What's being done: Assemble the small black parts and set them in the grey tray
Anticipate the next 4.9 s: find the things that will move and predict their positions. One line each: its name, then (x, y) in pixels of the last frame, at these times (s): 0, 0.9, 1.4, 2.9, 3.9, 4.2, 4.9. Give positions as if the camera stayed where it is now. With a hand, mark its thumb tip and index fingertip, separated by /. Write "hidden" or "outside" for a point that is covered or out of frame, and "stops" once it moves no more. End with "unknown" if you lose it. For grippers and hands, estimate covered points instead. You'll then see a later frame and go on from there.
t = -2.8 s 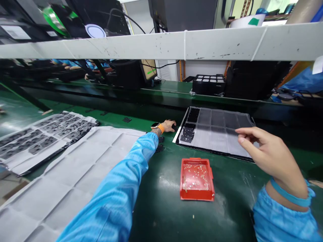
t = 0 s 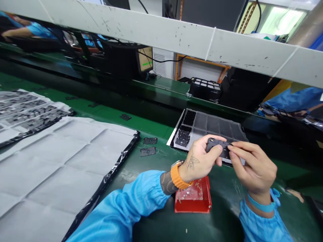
small black plastic plate: (219, 148) (217, 148) (216, 150) (209, 140) (216, 152) (215, 152) (210, 147)
left hand: (224, 148)/(226, 142) (222, 146)/(223, 141) (221, 148)/(224, 142) (212, 138)/(213, 133) (212, 153)/(223, 149) (212, 152)/(221, 152) (208, 147)/(211, 138)
right hand: (232, 151)/(225, 149) (231, 150)/(226, 148) (230, 152)/(227, 151) (227, 156)/(222, 158) (216, 158)/(207, 150) (214, 157)/(206, 150) (226, 159)/(231, 163)

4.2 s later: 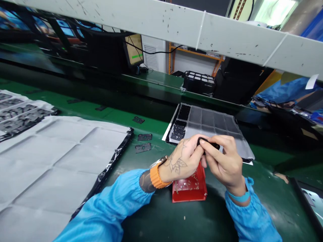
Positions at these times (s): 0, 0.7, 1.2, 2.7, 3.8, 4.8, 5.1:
small black plastic plate: (208, 144) (203, 139) (199, 135) (204, 142) (239, 137) (220, 140) (219, 136)
small black plastic plate: (138, 120) (138, 120) (138, 120) (138, 120) (158, 128) hidden hidden
left hand: (206, 144)/(215, 143) (202, 139)/(205, 131) (196, 130)/(201, 128) (207, 137)/(208, 135) (162, 130)/(162, 125) unknown
right hand: (208, 149)/(199, 142) (219, 150)/(223, 153) (205, 160)/(209, 167) (212, 138)/(209, 139) (248, 134)/(249, 135) (229, 136)/(227, 136) (225, 135)/(224, 136)

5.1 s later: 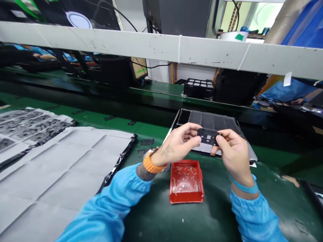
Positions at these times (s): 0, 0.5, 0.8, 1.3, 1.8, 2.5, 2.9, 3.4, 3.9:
small black plastic plate: (208, 136) (205, 139) (205, 140) (205, 137) (199, 139) (198, 138) (198, 138) (201, 142) (204, 145)
left hand: (199, 139)/(200, 131) (198, 133)/(200, 133) (199, 134)/(199, 134) (203, 134)/(202, 130) (200, 134)/(203, 136) (198, 133)/(200, 133) (198, 134)/(200, 133) (201, 140)/(200, 144) (203, 144)/(201, 146)
right hand: (214, 135)/(214, 137) (209, 136)/(210, 139) (208, 137)/(209, 139) (208, 135)/(206, 137) (205, 144)/(203, 147) (203, 145)/(204, 151) (203, 147)/(203, 152) (207, 141)/(204, 142) (208, 146)/(208, 147)

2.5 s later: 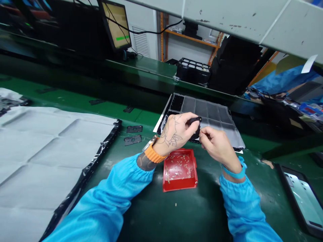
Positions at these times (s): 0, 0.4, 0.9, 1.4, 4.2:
small black plastic plate: (194, 126) (194, 127) (198, 131) (201, 134) (186, 118)
small black plastic plate: (128, 109) (128, 109) (128, 109) (128, 109) (149, 115)
left hand: (197, 122)/(199, 122) (197, 123)/(199, 122) (200, 130)/(198, 134) (202, 134)/(198, 136) (157, 113)/(154, 110)
right hand: (201, 135)/(201, 141) (200, 137)/(200, 141) (205, 131)/(202, 131) (206, 136)/(205, 137) (221, 132)/(220, 127)

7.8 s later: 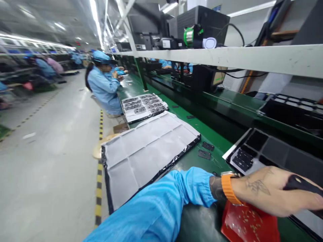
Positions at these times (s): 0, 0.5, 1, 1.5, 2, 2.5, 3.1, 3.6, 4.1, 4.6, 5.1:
small black plastic plate: (303, 185) (280, 163) (261, 145) (269, 149) (302, 182) (301, 181) (305, 186) (308, 186) (297, 184) (301, 180) (312, 192)

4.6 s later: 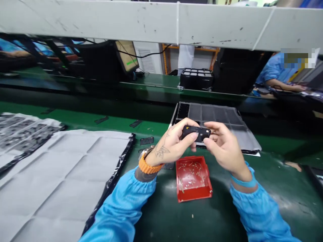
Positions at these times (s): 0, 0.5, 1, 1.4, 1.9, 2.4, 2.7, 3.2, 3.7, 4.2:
small black plastic plate: (196, 134) (204, 137) (204, 137) (203, 137) (204, 136) (202, 138) (201, 136) (199, 132) (202, 138) (200, 137)
left hand: (199, 134)/(198, 131) (200, 135)/(202, 139) (200, 134)/(201, 141) (197, 135)/(201, 139) (199, 132)/(202, 132) (197, 132)/(196, 139) (200, 131)/(198, 133) (205, 138)/(208, 129) (208, 142)/(212, 136) (205, 141)/(209, 135)
right hand: (204, 138)/(205, 134) (211, 131)/(210, 140) (212, 132)/(213, 144) (211, 133)/(212, 145) (211, 133)/(214, 146) (209, 134)/(210, 146) (208, 132)/(206, 135) (206, 138)/(203, 139) (209, 143)/(213, 151) (208, 144)/(206, 150)

